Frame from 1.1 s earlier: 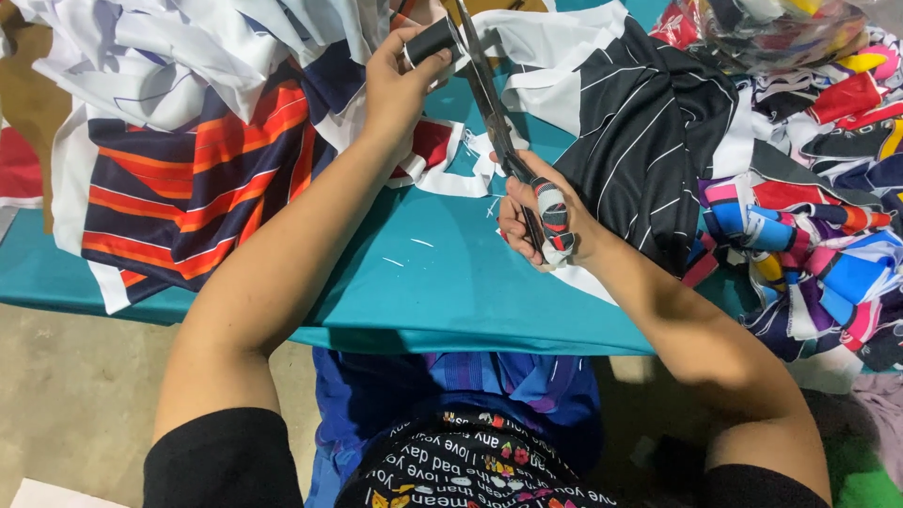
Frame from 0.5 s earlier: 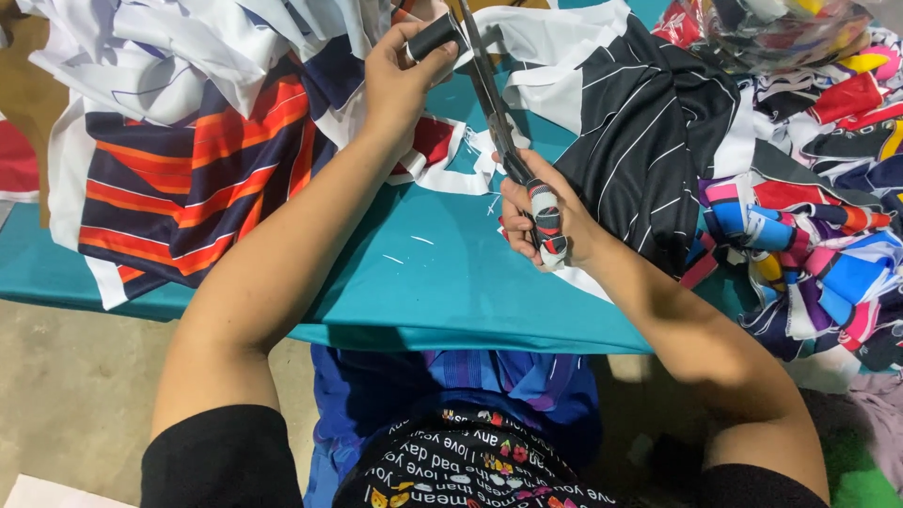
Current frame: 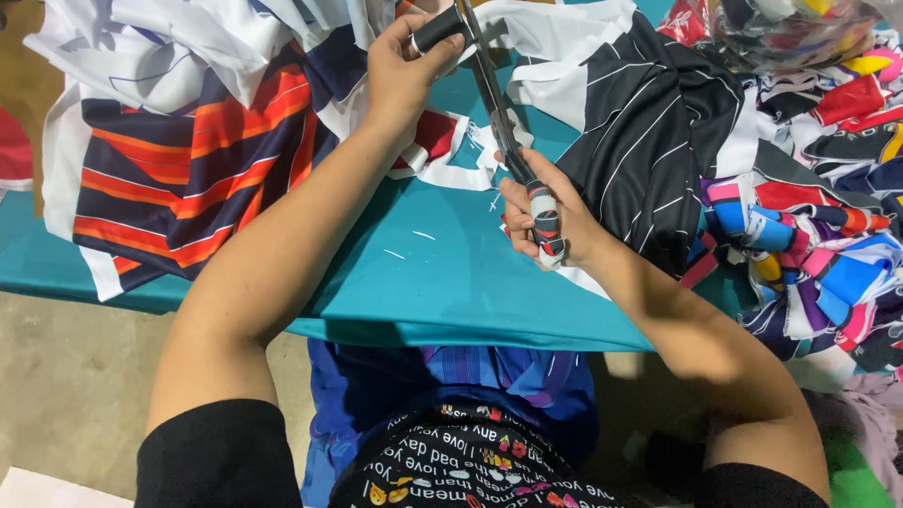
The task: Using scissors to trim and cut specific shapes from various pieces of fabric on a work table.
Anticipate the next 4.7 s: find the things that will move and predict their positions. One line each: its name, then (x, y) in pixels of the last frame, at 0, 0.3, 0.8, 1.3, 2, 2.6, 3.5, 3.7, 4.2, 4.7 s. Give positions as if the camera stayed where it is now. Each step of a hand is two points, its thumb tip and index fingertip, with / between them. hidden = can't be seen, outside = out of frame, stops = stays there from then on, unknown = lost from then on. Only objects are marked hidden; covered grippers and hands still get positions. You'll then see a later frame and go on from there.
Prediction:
large scissors with fabric-wrapped handles: (504, 135) (505, 136) (508, 136) (507, 134) (567, 108) (584, 103) (604, 95) (590, 95) (590, 96) (533, 105)
small folded black-and-white fabric piece: (439, 30) (440, 31) (443, 32) (442, 32) (488, 74) (505, 98) (510, 101) (501, 112) (499, 101) (465, 70)
left hand: (458, 43)/(448, 27) (461, 44)/(451, 29) (463, 46)/(454, 33) (463, 46)/(453, 31) (504, 88)/(505, 71) (517, 113)/(516, 112) (521, 127)/(518, 113) (517, 122)/(519, 77) (507, 96)/(516, 87) (444, 45)/(467, 38)
right hand: (505, 185)/(494, 157) (502, 186)/(496, 159) (504, 181)/(499, 162) (502, 183)/(499, 164) (523, 137)/(553, 101) (530, 137)/(584, 79) (553, 121)/(601, 71) (544, 134)/(582, 82) (549, 124)/(573, 82) (529, 157)/(517, 122)

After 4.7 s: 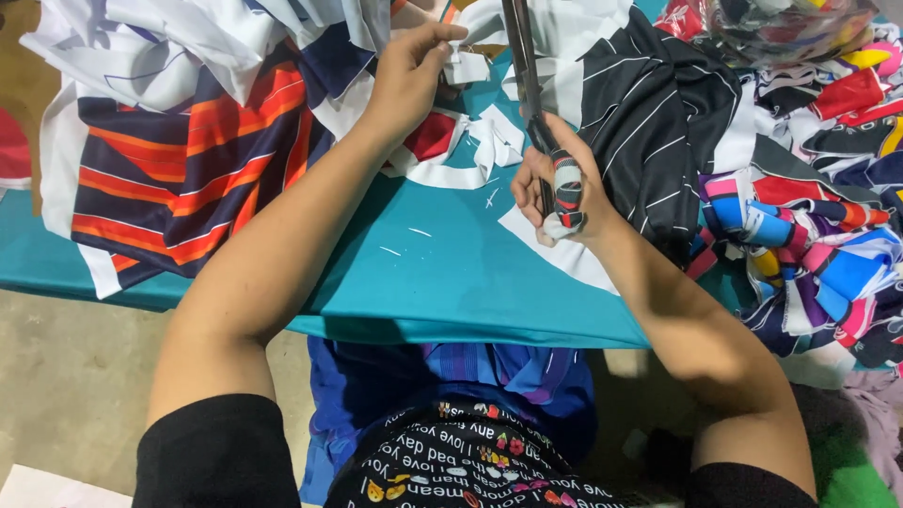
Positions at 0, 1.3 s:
large scissors with fabric-wrapped handles: (531, 99) (507, 130)
small folded black-and-white fabric piece: (463, 65) (447, 38)
left hand: (441, 41)/(464, 33) (450, 35)/(451, 14)
right hand: (527, 152)/(515, 117) (514, 173)/(499, 154)

